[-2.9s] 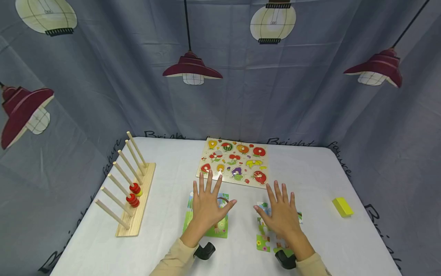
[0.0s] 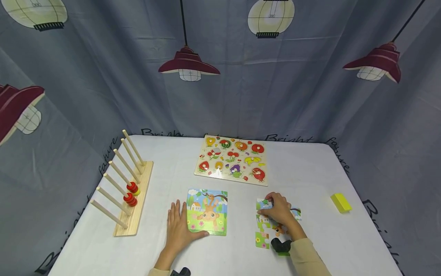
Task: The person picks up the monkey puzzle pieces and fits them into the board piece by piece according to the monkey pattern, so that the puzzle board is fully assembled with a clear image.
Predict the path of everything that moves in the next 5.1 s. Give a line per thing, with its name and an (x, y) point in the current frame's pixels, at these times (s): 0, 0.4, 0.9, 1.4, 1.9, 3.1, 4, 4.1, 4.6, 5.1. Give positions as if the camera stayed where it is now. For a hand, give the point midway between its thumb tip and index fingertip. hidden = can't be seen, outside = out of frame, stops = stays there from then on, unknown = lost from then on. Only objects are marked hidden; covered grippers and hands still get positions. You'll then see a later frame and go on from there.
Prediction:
monkey puzzle board: (207, 212) (207, 212) (208, 213) (219, 219) (225, 222) stops
corner puzzle piece with sky and leaves: (263, 204) (264, 204) (259, 202) (235, 200) (217, 204) (214, 205) stops
right hand: (267, 206) (269, 203) (265, 197) (242, 198) (220, 200) (218, 203) (217, 203) (217, 203) (217, 205) (218, 212)

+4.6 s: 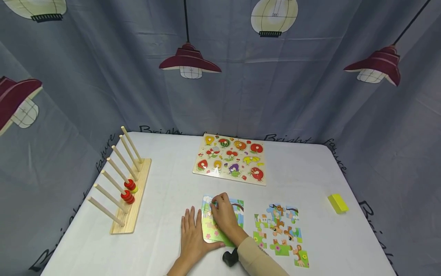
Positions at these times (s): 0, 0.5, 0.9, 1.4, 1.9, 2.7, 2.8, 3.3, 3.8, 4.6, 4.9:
right hand: (215, 204) (216, 211) (214, 218) (214, 218) (234, 204) (285, 200) (285, 200) (280, 202) (278, 205) (278, 209) (278, 209)

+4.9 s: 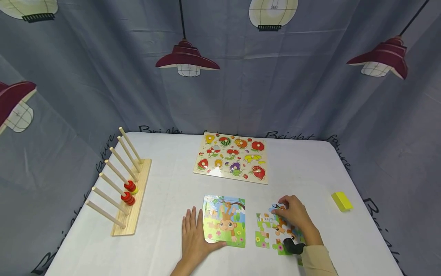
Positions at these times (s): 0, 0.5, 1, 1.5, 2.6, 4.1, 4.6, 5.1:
puzzle piece with monkey tail: (278, 208) (278, 209) (278, 208) (277, 209) (260, 209) (226, 205) stops
right hand: (281, 208) (284, 208) (283, 210) (282, 211) (269, 208) (232, 203) stops

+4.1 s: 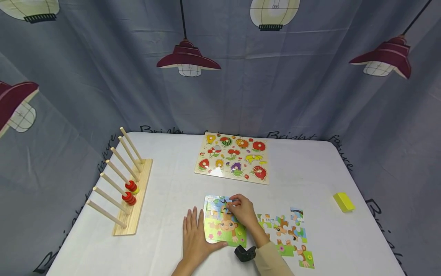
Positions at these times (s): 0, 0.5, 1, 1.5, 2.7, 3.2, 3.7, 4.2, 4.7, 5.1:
right hand: (233, 204) (232, 204) (231, 206) (221, 217) (232, 214) (277, 204) (308, 209) (304, 212) stops

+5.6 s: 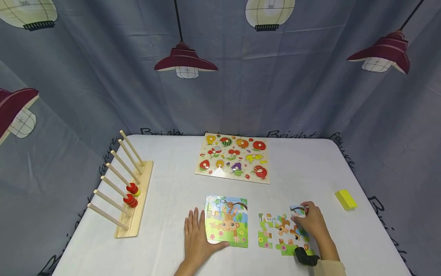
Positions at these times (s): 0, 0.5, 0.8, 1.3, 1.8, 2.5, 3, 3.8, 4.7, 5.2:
corner puzzle piece with tree branch: (298, 212) (299, 211) (300, 211) (294, 209) (272, 206) (243, 207) stops
right hand: (303, 212) (308, 210) (311, 210) (304, 207) (281, 202) (252, 205) (247, 205) (245, 205) (238, 218) (238, 224)

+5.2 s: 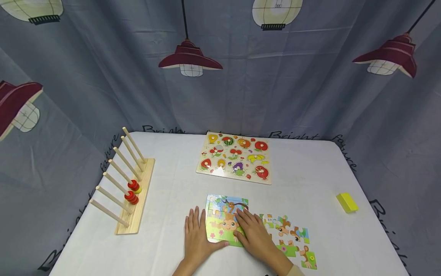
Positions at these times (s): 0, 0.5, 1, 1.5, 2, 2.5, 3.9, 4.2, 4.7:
right hand: (239, 224) (239, 224) (227, 224) (221, 223) (222, 223) (247, 214) (275, 221) stops

